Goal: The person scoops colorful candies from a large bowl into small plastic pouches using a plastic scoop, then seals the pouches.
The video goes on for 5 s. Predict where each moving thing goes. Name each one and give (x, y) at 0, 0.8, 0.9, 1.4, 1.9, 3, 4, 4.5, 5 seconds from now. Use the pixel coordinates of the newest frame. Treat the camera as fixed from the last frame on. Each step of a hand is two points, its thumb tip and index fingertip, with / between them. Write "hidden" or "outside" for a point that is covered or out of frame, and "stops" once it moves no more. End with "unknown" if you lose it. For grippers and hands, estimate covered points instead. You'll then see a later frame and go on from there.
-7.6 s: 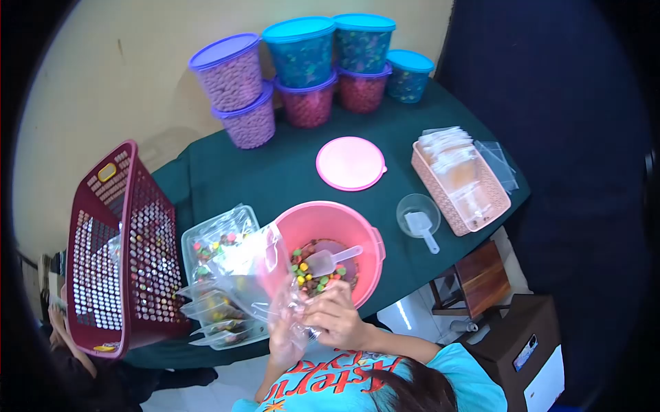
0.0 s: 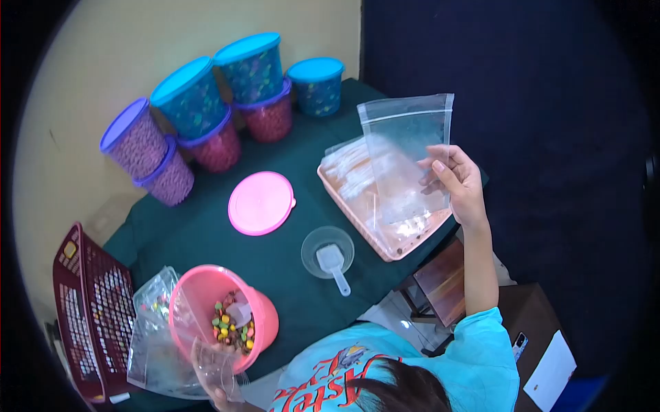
clear plastic zip pouch: (175, 355) (180, 369) (180, 372) (153, 372) (139, 382) (138, 401) (135, 356) (131, 341) (127, 346)
clear plastic zip pouch: (407, 157) (329, 249) (323, 251) (316, 245) stops
translucent plastic candy scoop: (239, 310) (239, 310) (239, 310) (239, 310) (239, 310) (223, 304) (218, 309) (222, 313) (204, 325)
left hand: (219, 389)/(192, 340) outside/(200, 357) (187, 409)/(205, 354) (149, 394)/(174, 355) (153, 399)/(147, 363) outside/(139, 382) (139, 372)/(148, 341) (130, 355)/(144, 327) (139, 364)/(137, 328)
right hand: (436, 165)/(427, 151) (340, 248)/(343, 230) (331, 247)/(333, 232) (210, 406)/(198, 400) (173, 394)/(169, 391) (223, 307)/(222, 291) (220, 312)/(215, 303) (222, 310)/(218, 313) (202, 317)/(202, 316)

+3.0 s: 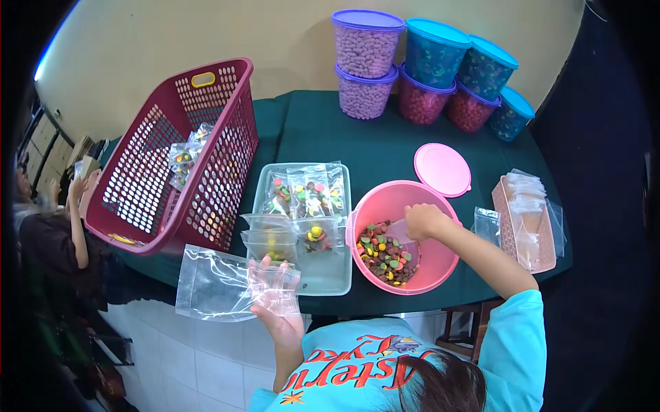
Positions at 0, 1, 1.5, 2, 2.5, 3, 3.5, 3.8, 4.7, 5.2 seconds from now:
clear plastic zip pouch: (237, 285) (289, 229) (284, 207) (293, 211) (322, 221) (340, 228) (351, 227) (397, 218) (400, 238) (400, 239)
translucent plastic candy scoop: (402, 230) (381, 231) (383, 237) (392, 239) (411, 238) (413, 241) (406, 238) (437, 229) (452, 240) (456, 241)
left hand: (248, 311)/(250, 261) (309, 252)/(307, 219) (302, 223)/(299, 203) (336, 243)/(308, 198) (369, 248)/(336, 202) (391, 253)/(356, 208) (408, 249)/(379, 208) (306, 261)/(270, 211) (426, 263)/(420, 211) (434, 265)/(420, 207)
right hand: (408, 232)/(412, 219) (389, 235)/(380, 224) (390, 234)/(376, 234) (406, 230)/(396, 229) (433, 254)/(421, 218) (428, 263)/(420, 209) (417, 263)/(404, 213) (456, 252)/(443, 205) (488, 250)/(482, 209) (497, 218)/(480, 232)

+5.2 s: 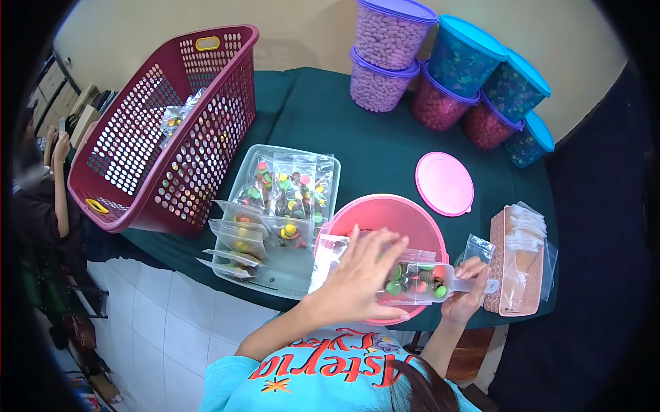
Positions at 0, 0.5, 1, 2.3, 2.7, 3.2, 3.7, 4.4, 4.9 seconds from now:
clear plastic zip pouch: (373, 271) (391, 270) (380, 288) (389, 282) (388, 277) (387, 278) (377, 275) (340, 271) (398, 295)
translucent plastic candy scoop: (438, 281) (446, 270) (441, 278) (447, 258) (447, 259) (464, 257) (498, 258) (407, 266) (367, 256)
left hand: (405, 307)/(405, 240) (311, 250)/(362, 238) (347, 279)/(375, 254) (330, 284)/(371, 254) (359, 284)/(368, 258) (354, 288)/(364, 268) (345, 284)/(351, 262) (307, 283)/(314, 257) (344, 328)/(357, 284)
right hand: (490, 270)/(467, 279) (506, 263)/(483, 273) (500, 252)/(476, 267) (489, 226)/(465, 258) (474, 234)/(462, 269) (529, 210)/(501, 256) (592, 217)/(552, 263) (419, 257)/(421, 263) (406, 310)/(414, 277)

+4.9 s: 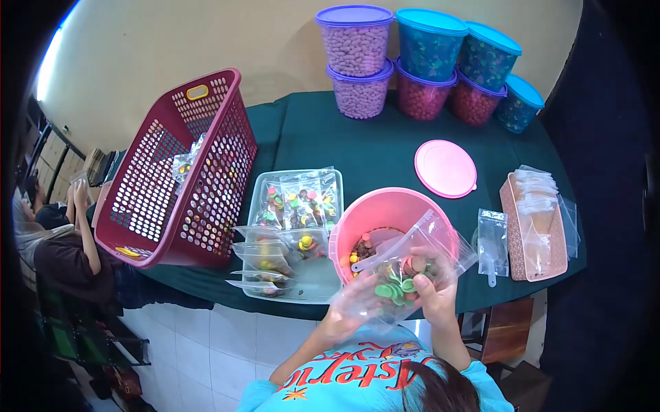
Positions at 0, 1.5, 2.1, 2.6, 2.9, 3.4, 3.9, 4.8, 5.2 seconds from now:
clear plastic zip pouch: (404, 273) (401, 315) (330, 345) (277, 345) (279, 353) (288, 348) (323, 254) (307, 248) (314, 256)
left hand: (360, 312)/(368, 272) (383, 326)/(384, 320) (300, 351)/(298, 344) (240, 350)/(239, 348) (245, 353)/(241, 350) (246, 346)/(243, 343) (226, 331)/(220, 314) (280, 341)/(281, 331) (387, 333)/(391, 322)
right hand: (411, 283)/(415, 253) (411, 309)/(401, 303) (305, 350)/(301, 343) (251, 349)/(247, 345) (263, 354)/(262, 351) (280, 358)/(277, 349) (311, 276)/(315, 266) (304, 270)/(307, 254) (502, 260)/(515, 250)

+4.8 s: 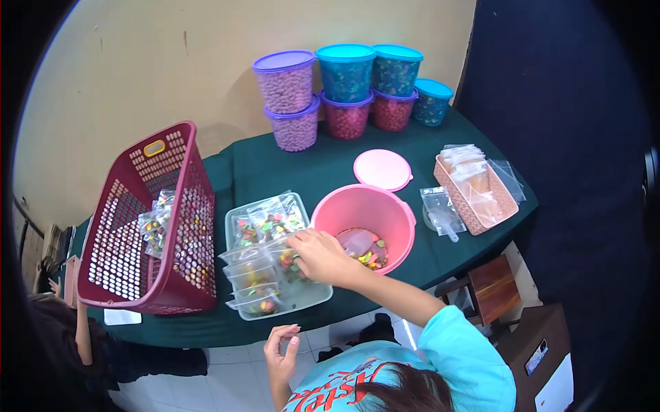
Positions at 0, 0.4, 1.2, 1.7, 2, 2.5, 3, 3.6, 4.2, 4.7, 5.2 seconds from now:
clear plastic zip pouch: (441, 210) (441, 210) (440, 210) (456, 179) (390, 247) (331, 288) (319, 304) (353, 291) (374, 273) (361, 300) (355, 295)
translucent plastic candy scoop: (357, 244) (357, 244) (357, 244) (357, 244) (357, 244) (357, 244) (357, 244) (357, 244) (357, 244) (357, 244) (346, 255)
left hand: (296, 337)/(293, 328) (385, 290)/(384, 280) (429, 250)/(422, 243) (405, 235)/(412, 229) (353, 231)/(396, 204) (290, 274)/(348, 246) unknown
right hand: (297, 261)/(295, 246) (451, 210)/(458, 200) (450, 212)/(457, 196) (478, 188)/(483, 172) (412, 252)/(407, 233) (351, 271)/(348, 252) (322, 286)/(320, 271) (365, 279)/(370, 270) (396, 268)/(393, 267) (409, 183)/(406, 181) (349, 240)/(343, 239)

